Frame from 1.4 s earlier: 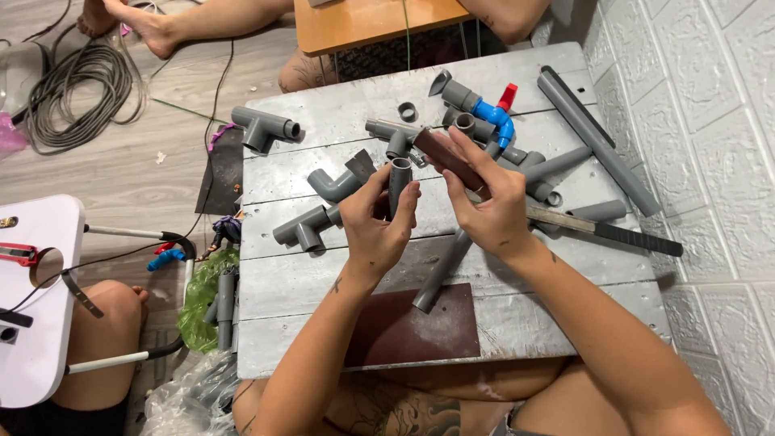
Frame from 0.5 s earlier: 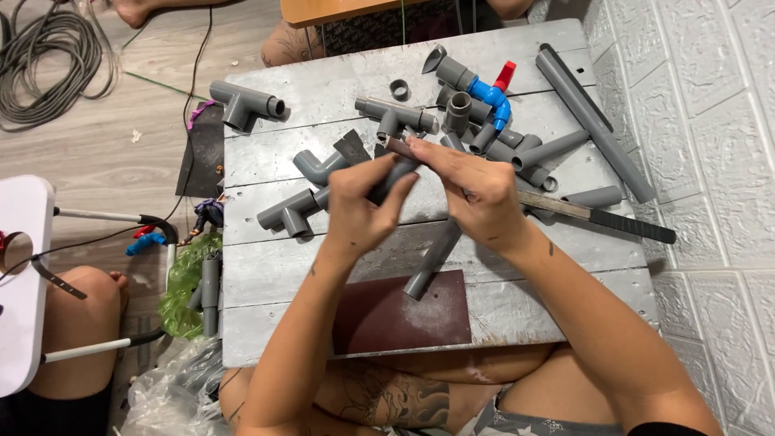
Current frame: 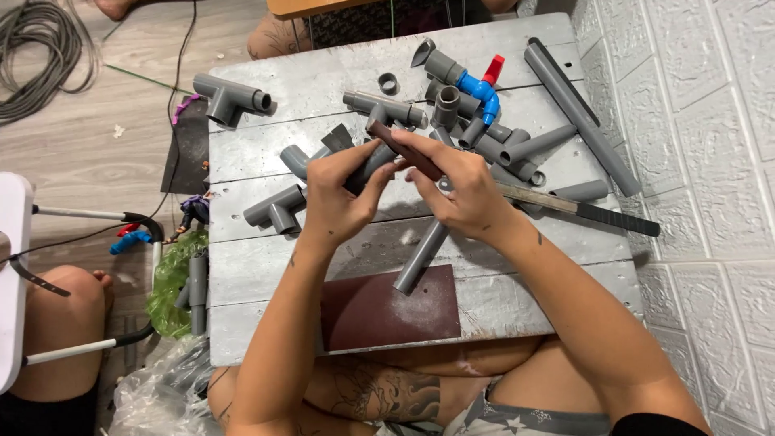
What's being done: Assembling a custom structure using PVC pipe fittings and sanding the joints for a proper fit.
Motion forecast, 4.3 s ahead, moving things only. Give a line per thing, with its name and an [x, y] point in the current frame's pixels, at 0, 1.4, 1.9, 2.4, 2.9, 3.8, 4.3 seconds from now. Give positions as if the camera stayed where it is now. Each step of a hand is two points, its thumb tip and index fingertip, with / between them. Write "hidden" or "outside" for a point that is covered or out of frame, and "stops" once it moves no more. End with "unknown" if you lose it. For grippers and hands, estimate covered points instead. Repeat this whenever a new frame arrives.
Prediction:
left hand: [394, 164]/[387, 146] [390, 171]/[391, 156] [388, 165]/[392, 149] [390, 169]/[392, 153] [393, 173]/[397, 165] [371, 155]/[395, 171] [378, 158]/[393, 175]
right hand: [413, 164]/[396, 130] [409, 177]/[388, 130] [405, 185]/[393, 133] [409, 180]/[389, 129] [406, 177]/[391, 124] [407, 170]/[383, 126] [413, 167]/[386, 125]

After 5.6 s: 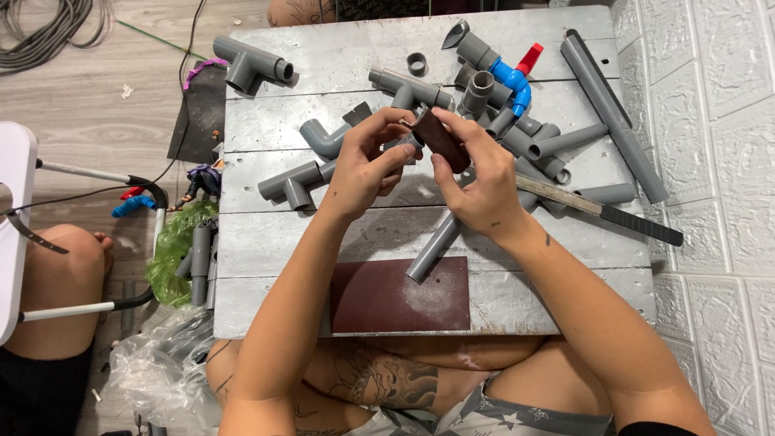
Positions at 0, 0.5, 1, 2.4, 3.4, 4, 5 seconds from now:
short gray PVC pipe: [400, 150] [397, 146] [398, 144] [403, 144] [405, 141] [402, 139] [352, 119]
small folded maroon sandpaper: [441, 140] [431, 141] [432, 139] [419, 123] [428, 133] [441, 142] [428, 144]
left hand: [408, 144]/[414, 126] [412, 142]/[407, 112] [412, 137]/[409, 124] [410, 138]/[409, 126] [408, 137]/[409, 124] [411, 139]/[412, 124] [409, 126]/[373, 126]
right hand: [435, 152]/[435, 109] [435, 145]/[418, 123] [437, 147]/[416, 118] [437, 151]/[415, 120] [440, 153]/[421, 114] [431, 158]/[431, 105] [436, 147]/[438, 121]

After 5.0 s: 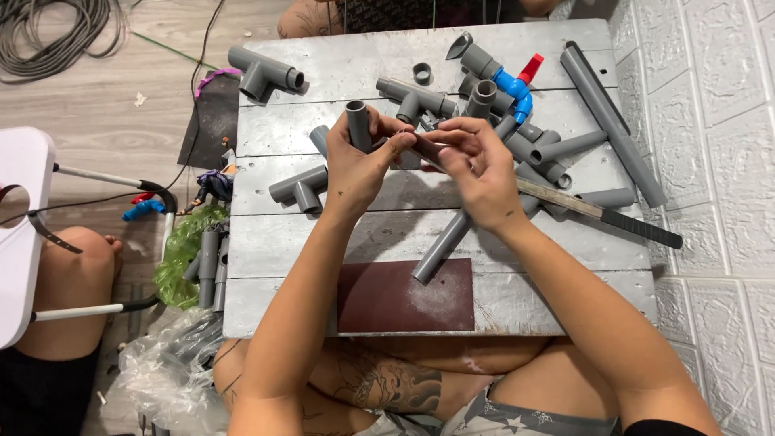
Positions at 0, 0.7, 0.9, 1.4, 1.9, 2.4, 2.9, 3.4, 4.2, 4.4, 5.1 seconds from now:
short gray PVC pipe: [358, 126] [373, 133] [365, 127] [357, 129] [361, 130] [370, 128] [403, 143] [407, 146] [400, 147] [388, 142] [390, 146]
left hand: [412, 132]/[378, 132] [421, 138]/[391, 146] [416, 136]/[381, 136] [408, 134]/[375, 138] [423, 140]/[382, 141] [411, 127]/[386, 136] [405, 140]/[421, 141] [414, 141]/[429, 125] [405, 138]/[424, 124] [392, 125]/[412, 109] [394, 131]/[414, 114]
right hand: [437, 151]/[439, 127] [438, 154]/[458, 96] [422, 164]/[437, 112] [433, 156]/[420, 138] [434, 157]/[416, 153] [440, 152]/[430, 158] [444, 151]/[433, 122] [435, 153]/[426, 112] [440, 160]/[423, 114] stops

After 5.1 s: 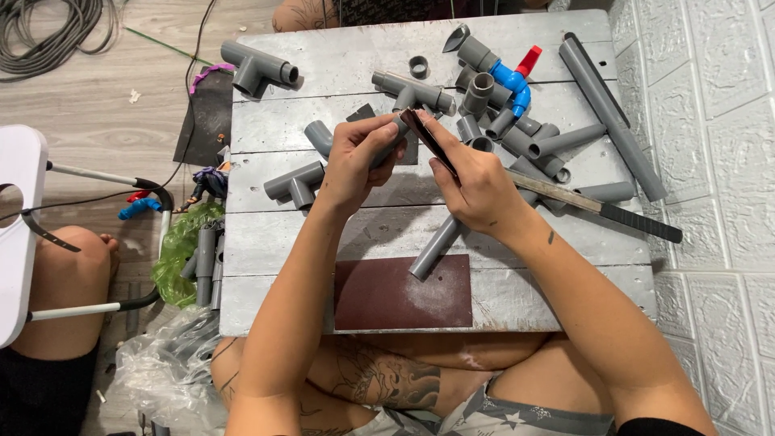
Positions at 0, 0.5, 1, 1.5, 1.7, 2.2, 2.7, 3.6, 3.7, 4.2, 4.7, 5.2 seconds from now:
short gray PVC pipe: [386, 142] [387, 143] [388, 141] [375, 120] [383, 126] [395, 139] [392, 137] [406, 148] [405, 145] [412, 146] [445, 159] [450, 172]
small folded maroon sandpaper: [430, 142] [428, 141] [428, 140] [435, 122] [426, 159] [425, 173] [424, 179] stops
two gray PVC handles linked by a ring chain: [209, 265] [209, 265] [209, 265] [209, 265] [209, 265] [209, 265] [209, 265] [209, 265] [209, 265] [202, 258] [30, 216] [434, 110]
left hand: [391, 126]/[410, 109] [392, 127]/[410, 107] [391, 125]/[411, 108] [385, 115]/[381, 89] [394, 130]/[381, 102] [412, 143]/[404, 107] [398, 143]/[399, 91] [105, 176]/[124, 179] [165, 240]/[156, 234] [213, 286]/[182, 268] [106, 228]/[29, 208] [405, 133]/[373, 90]
right hand: [436, 159]/[421, 113] [437, 159]/[422, 115] [437, 160]/[424, 116] [443, 153]/[446, 114] [423, 174]/[423, 159] [409, 191]/[421, 170] [434, 156]/[428, 150] [410, 152]/[414, 151] [410, 151]/[421, 156] [414, 154]/[425, 149] [446, 137]/[450, 109] [410, 177]/[406, 137]

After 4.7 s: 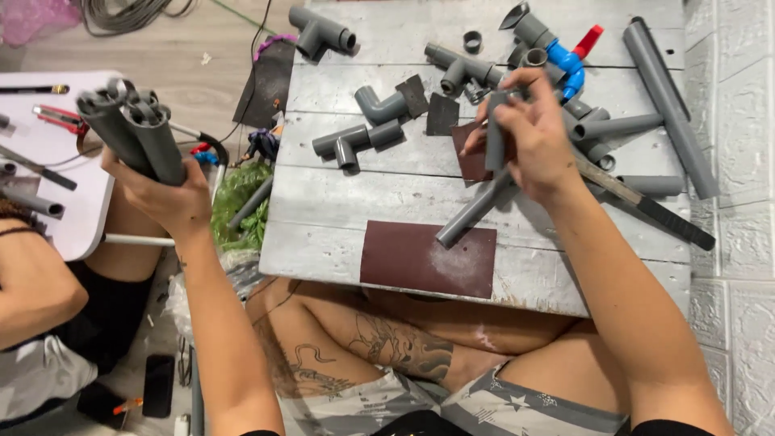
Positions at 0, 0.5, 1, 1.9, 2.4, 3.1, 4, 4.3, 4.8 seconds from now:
short gray PVC pipe: [495, 133] [492, 147] [547, 186] [647, 257] [612, 304] [618, 313] [588, 321] [579, 264] [555, 224]
two gray PVC handles linked by a ring chain: [136, 127] [499, 68] [523, 59] [487, 234] [467, 274] [469, 269] [463, 265] [465, 270] [461, 274]
left hand: [175, 165]/[119, 136] [459, 101]/[434, 53] [390, 49]/[381, 6] [337, 217]/[336, 180] [344, 260]/[347, 229] [350, 261]/[353, 225] [397, 272]/[394, 252] [421, 260]/[420, 255] [419, 272]/[416, 262]
right hand: [499, 111]/[508, 81] [458, 146]/[459, 106] [601, 58]/[626, 11] [637, 252]/[644, 216] [589, 295]/[596, 266] [590, 301]/[598, 260] [581, 328]/[562, 288] [567, 267]/[542, 256] [534, 222]/[511, 234]

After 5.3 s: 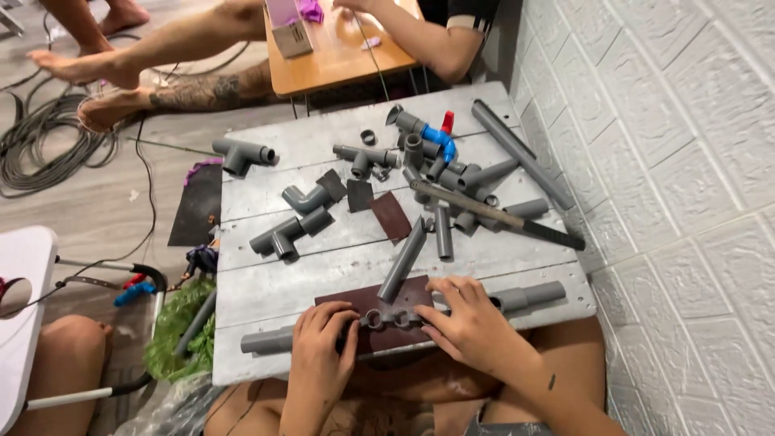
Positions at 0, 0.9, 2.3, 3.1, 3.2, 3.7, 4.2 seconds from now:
right hand: [429, 326]/[420, 306] [369, 325]/[371, 312] [369, 315]/[363, 309] [372, 317]/[367, 305] [373, 323]/[364, 308] [372, 328]/[364, 316] [368, 318]/[363, 310]

